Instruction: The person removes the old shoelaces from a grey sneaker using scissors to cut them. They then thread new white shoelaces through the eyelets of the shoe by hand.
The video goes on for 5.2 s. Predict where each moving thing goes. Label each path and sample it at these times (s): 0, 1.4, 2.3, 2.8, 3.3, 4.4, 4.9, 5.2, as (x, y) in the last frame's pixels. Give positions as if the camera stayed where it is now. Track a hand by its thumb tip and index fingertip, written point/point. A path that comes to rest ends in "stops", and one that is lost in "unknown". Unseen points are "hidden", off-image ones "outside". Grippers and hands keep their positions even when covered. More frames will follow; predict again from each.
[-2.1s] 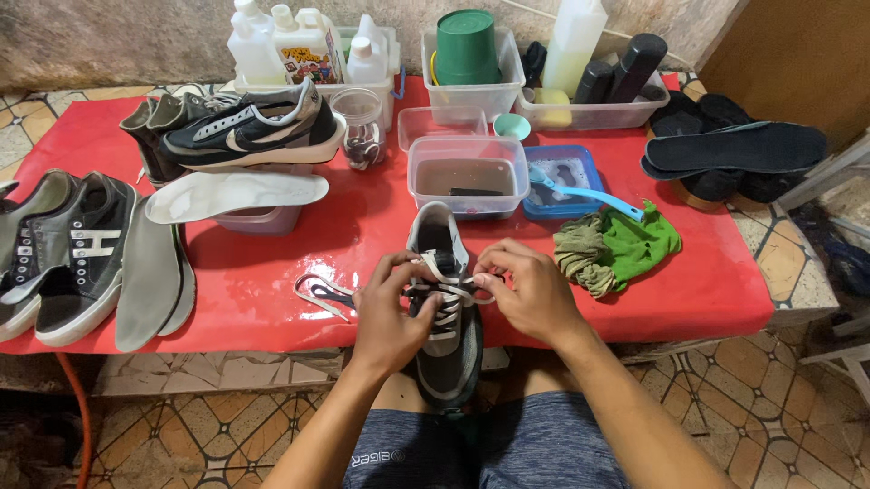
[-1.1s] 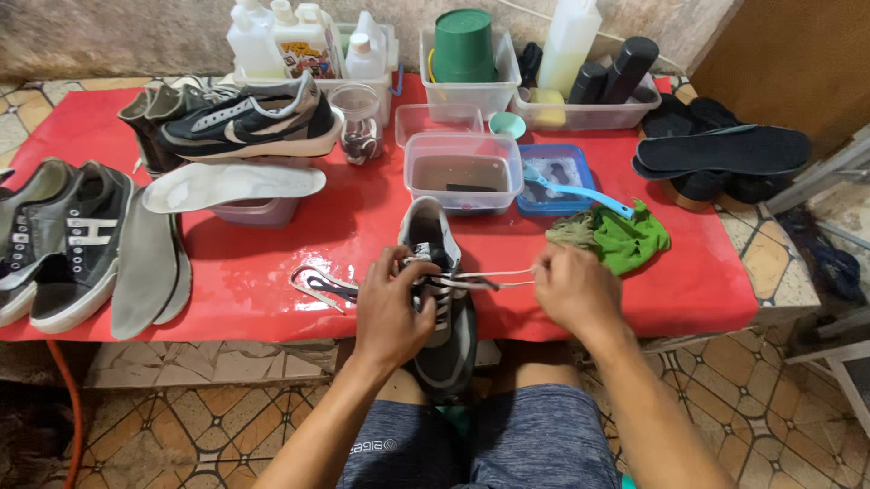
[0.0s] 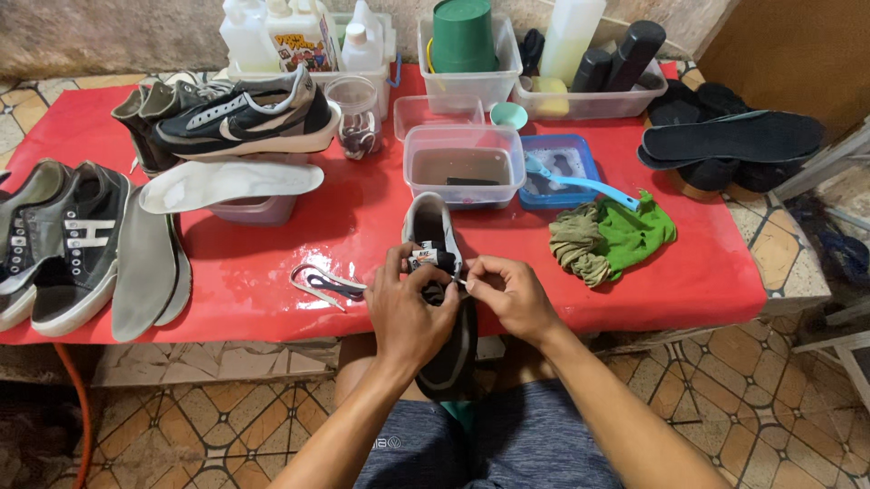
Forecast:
black and white shoelaces: (454, 281) (472, 280) (442, 278) (433, 293) (432, 280) (430, 288) stops
left hand: (450, 291)/(442, 285) (435, 279)/(430, 272) (406, 293)/(407, 256) (414, 261)/(421, 241) (428, 246)/(424, 225) (419, 288)/(416, 280) (412, 263)/(413, 274) (415, 260)/(412, 268)
right hand: (465, 282)/(468, 289) (577, 245)/(575, 259) (483, 272)/(479, 276) (449, 294)/(442, 284) (437, 259)/(442, 252) (436, 283)/(439, 276) (443, 267)/(439, 260) (438, 284)/(438, 269)

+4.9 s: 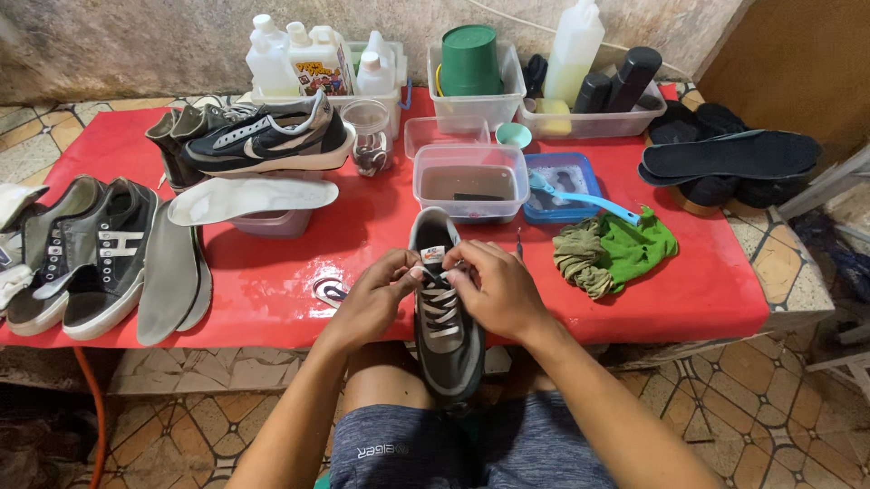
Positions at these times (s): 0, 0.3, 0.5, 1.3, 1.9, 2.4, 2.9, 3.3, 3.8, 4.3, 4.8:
black and white shoelaces: (436, 291) (436, 295) (436, 294) (470, 276) (475, 271) (431, 297) (413, 275) (385, 281) (428, 288) (421, 277) (377, 287)
left hand: (420, 272)/(421, 283) (423, 269)/(420, 277) (429, 268)/(422, 278) (431, 288)/(428, 285) (432, 293)/(429, 292) (425, 303)/(423, 293) (364, 280)/(370, 273) (276, 259)/(281, 252) (430, 305)/(432, 266) (411, 262)/(408, 270) (314, 296)/(313, 282)
right hand: (449, 276)/(446, 269) (445, 292)/(445, 278) (439, 295)/(435, 264) (480, 208)/(474, 219) (521, 240)/(504, 210) (454, 289)/(445, 273) (472, 273)/(470, 267) (477, 274)/(476, 268) (453, 277)/(452, 274) (471, 276)/(468, 272) (447, 295)/(452, 282)

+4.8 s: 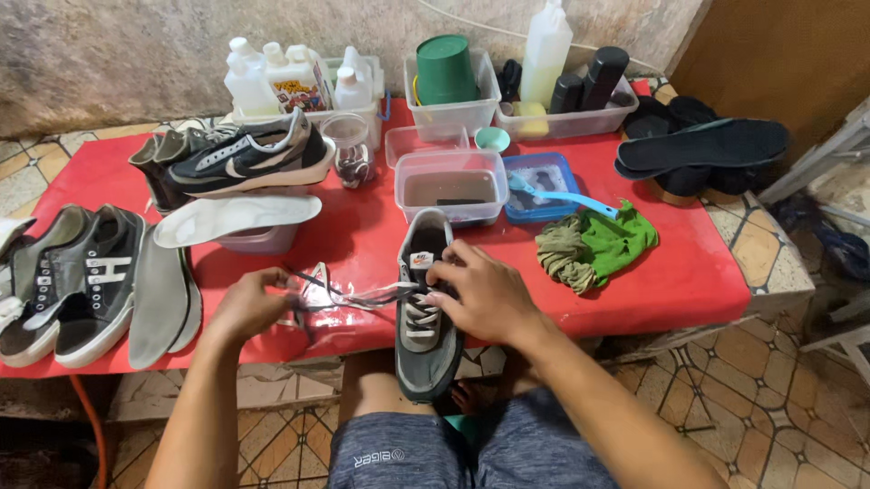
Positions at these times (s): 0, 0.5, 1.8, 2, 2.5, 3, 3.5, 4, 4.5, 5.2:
grey and black sneaker: (428, 306) (427, 308) (412, 307) (414, 309) (412, 310) (405, 312) stops
black and white shoelaces: (364, 296) (373, 287) (408, 301) (413, 293) (422, 282) (400, 305) (467, 264) (405, 305) (401, 307) (395, 283)
left hand: (301, 309)/(300, 296) (314, 276)/(320, 254) (392, 282)/(389, 279) (385, 286)/(382, 286) (383, 285)/(381, 285) (378, 286)/(377, 286) (379, 286)/(378, 284) (392, 298)/(372, 280) (363, 265)/(375, 263) (384, 281)/(388, 268)
right hand: (430, 299)/(435, 287) (437, 289)/(434, 286) (412, 303)/(409, 259) (434, 279)/(426, 273) (467, 248)/(471, 268) (398, 302)/(397, 276) (564, 206)/(563, 203) (418, 296)/(412, 285) (406, 301)/(410, 296) (390, 300)/(403, 297)

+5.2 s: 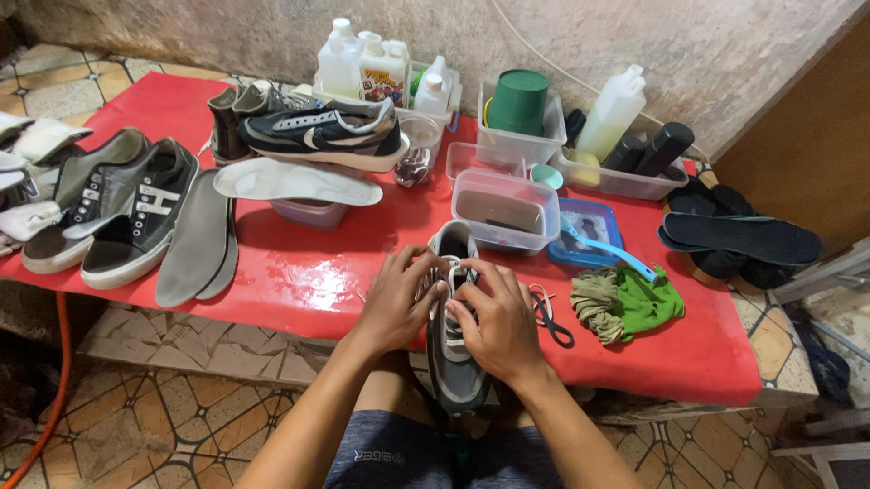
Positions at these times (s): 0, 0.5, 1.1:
left hand: (442, 284)/(448, 272) (445, 271)/(444, 270) (468, 332)/(436, 261)

